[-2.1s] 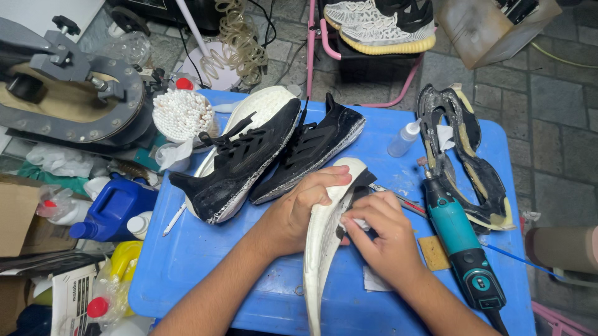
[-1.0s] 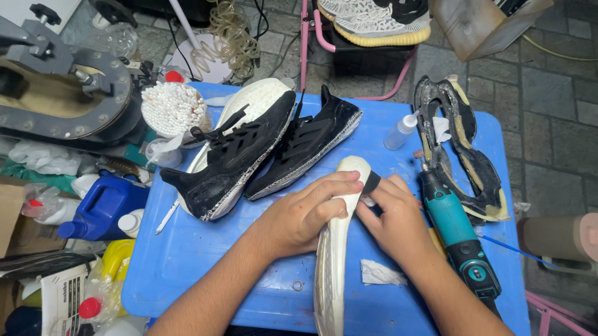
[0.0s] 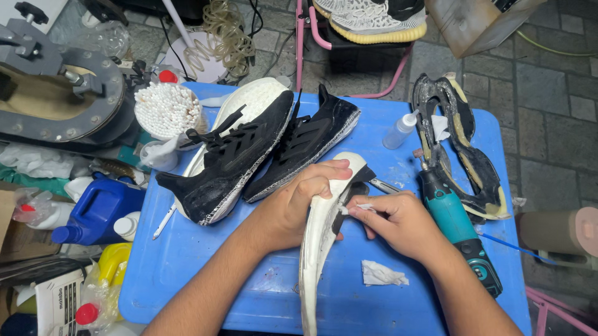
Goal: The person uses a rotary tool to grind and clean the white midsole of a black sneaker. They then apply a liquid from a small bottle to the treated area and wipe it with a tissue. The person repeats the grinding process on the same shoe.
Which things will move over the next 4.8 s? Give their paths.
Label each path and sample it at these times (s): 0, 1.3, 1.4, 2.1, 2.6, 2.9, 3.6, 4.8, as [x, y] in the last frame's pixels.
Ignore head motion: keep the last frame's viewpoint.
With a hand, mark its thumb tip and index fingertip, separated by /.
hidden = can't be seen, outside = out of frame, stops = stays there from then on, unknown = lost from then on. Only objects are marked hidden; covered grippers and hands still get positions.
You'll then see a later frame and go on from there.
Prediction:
crumpled white tissue: [360, 207] [370, 213] [374, 239] [358, 196] [353, 194] [354, 193] [356, 188] [330, 252]
left hand: [344, 234]/[330, 191] [342, 233]/[320, 185] [342, 233]/[320, 185] [351, 235]/[326, 188] [349, 232]/[330, 195] [350, 232]/[332, 194] [349, 234]/[326, 194] [344, 219]/[322, 193]
right hand: [357, 212]/[349, 203] [371, 221]/[354, 187] [365, 233]/[347, 205] [368, 210]/[365, 192] [364, 204]/[359, 190] [357, 209]/[352, 199] [361, 210]/[349, 188] [339, 252]/[336, 243]

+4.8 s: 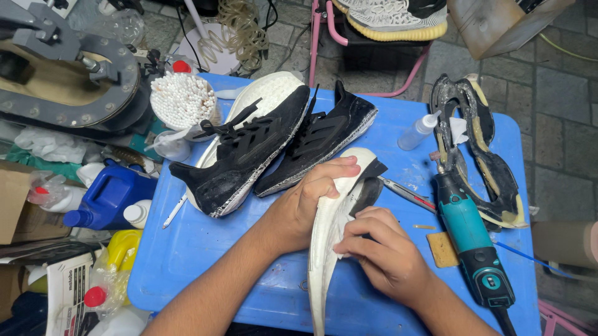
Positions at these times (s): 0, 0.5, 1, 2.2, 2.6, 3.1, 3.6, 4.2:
white foam midsole with black heel trim: [329, 231] [322, 234] [308, 248] [341, 225] [341, 225] [351, 229] [353, 213] [347, 215]
crumpled white tissue: [340, 250] [408, 190] [400, 190] [391, 245] stops
teal and black rotary tool: [465, 231] hidden hidden [447, 222] [443, 227] [491, 263] [477, 271] [433, 253]
left hand: [353, 218]/[333, 191] [359, 245]/[329, 185] [307, 258]/[312, 193] [411, 313]/[381, 226] [420, 323]/[394, 235] [335, 224]/[320, 193] [331, 212]/[356, 173] [342, 194]/[362, 196]
right hand: [347, 251]/[344, 242] [416, 195]/[417, 188] [402, 201]/[404, 184] [474, 222]/[421, 185] [464, 216]/[432, 184] [469, 283]/[472, 225] [456, 294]/[458, 231] [413, 269]/[410, 213]

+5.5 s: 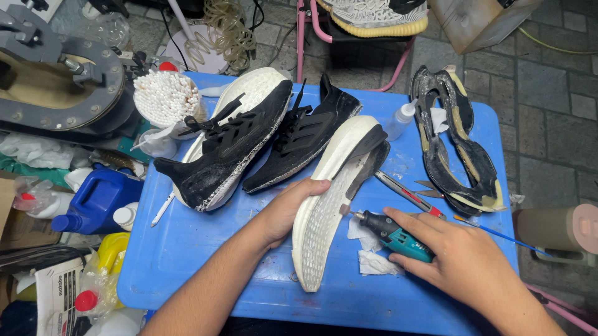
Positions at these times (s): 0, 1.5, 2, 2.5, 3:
teal and black rotary tool: [406, 242] [405, 249] [407, 248] [409, 244] [404, 254]
left hand: [325, 181]/[345, 191] [326, 180]/[346, 194] [331, 186]/[345, 187] stops

